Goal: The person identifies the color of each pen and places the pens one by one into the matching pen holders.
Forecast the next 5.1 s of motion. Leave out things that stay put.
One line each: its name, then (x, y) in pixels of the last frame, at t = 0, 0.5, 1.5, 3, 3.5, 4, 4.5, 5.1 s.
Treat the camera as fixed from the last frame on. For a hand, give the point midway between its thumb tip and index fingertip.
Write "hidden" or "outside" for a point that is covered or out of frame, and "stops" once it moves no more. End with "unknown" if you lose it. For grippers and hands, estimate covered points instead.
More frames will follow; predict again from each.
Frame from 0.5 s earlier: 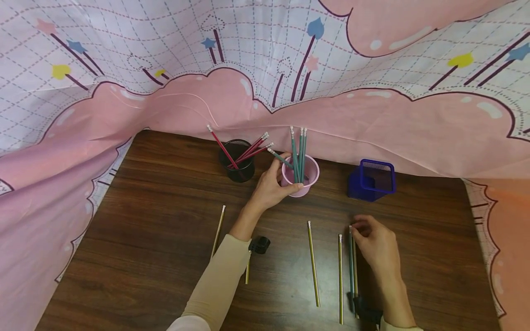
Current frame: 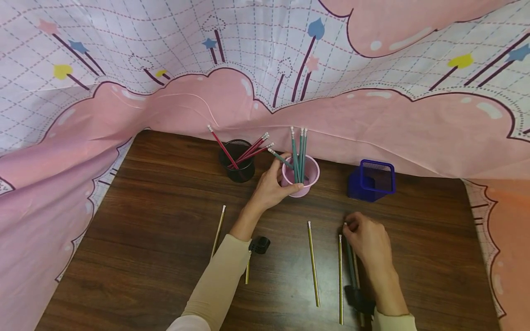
teal pencil: (351, 267) (351, 262) (338, 227) (331, 168) (330, 159) (327, 150) (308, 155) (308, 155)
right hand: (349, 223) (352, 219) (352, 185) (355, 130) (353, 120) (350, 110) (335, 116) (338, 127)

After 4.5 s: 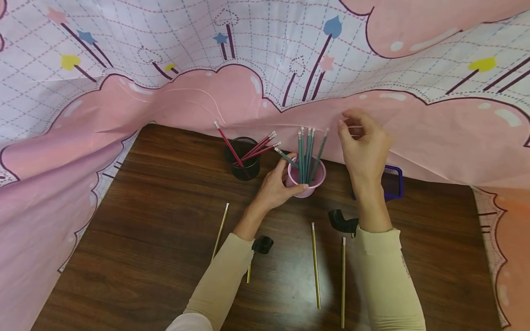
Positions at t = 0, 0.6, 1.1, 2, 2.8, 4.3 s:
left hand: (306, 170) (306, 169) (305, 169) (293, 177) (273, 190) (220, 209)
right hand: (345, 117) (348, 128) (358, 146) (378, 165) (390, 174) (389, 181)

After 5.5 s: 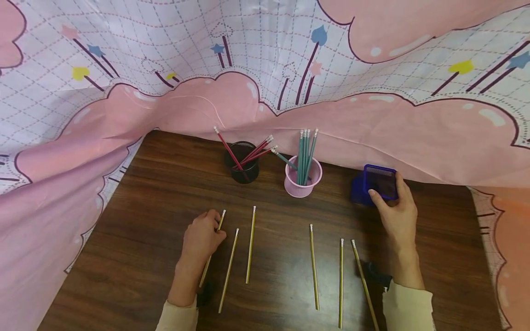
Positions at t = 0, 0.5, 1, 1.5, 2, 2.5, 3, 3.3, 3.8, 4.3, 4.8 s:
yellow pencil: (212, 248) (219, 244) (250, 228) (282, 204) (295, 193) (321, 176) (326, 171) (335, 166) (348, 162) (358, 158) (364, 154)
left hand: (225, 225) (230, 223) (259, 205) (288, 185) (301, 174) (325, 158) (331, 152) (339, 148) (352, 144) (361, 141) (365, 137)

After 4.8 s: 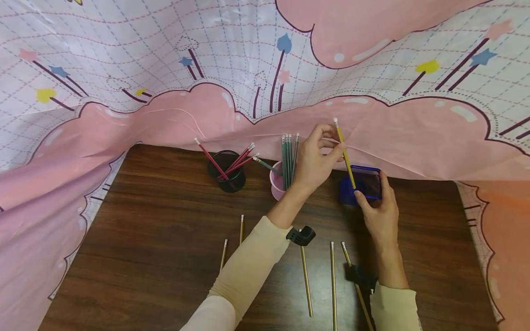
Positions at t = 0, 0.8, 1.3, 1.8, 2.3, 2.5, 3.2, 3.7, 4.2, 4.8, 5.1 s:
yellow pencil: (345, 155) (355, 164) (353, 174) stops
left hand: (344, 139) (356, 143) (353, 144) (343, 151) (316, 167) (312, 168) (286, 184) (268, 190) (256, 196) (247, 211) (244, 214)

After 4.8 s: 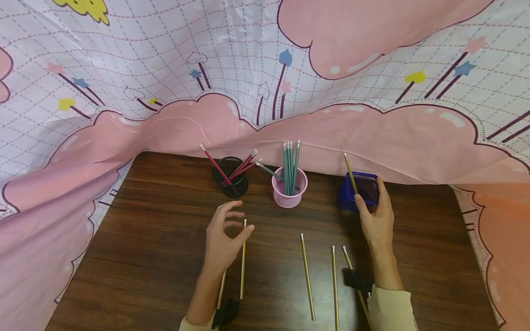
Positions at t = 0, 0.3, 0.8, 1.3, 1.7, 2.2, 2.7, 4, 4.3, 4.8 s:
yellow pencil: (223, 285) (223, 285) (223, 285) (223, 285) (223, 285) (212, 288) (207, 289) (248, 241) (256, 238) (269, 228)
left hand: (251, 213) (247, 216) (240, 229) (237, 238) (238, 246) (230, 249) (228, 248) (262, 204) (272, 201) (285, 195)

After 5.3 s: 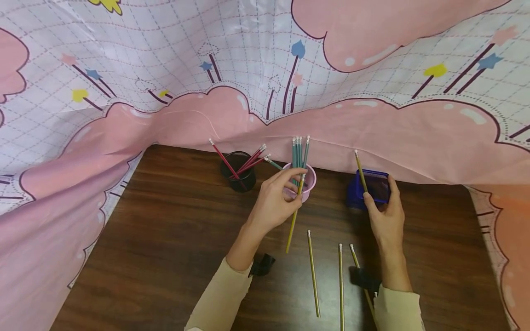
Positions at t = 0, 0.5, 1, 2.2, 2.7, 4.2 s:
yellow pencil: (295, 213) (303, 206) (315, 197) (341, 167) (348, 154) (362, 178)
left hand: (306, 183) (316, 177) (326, 168) (341, 139) (346, 125) (366, 139)

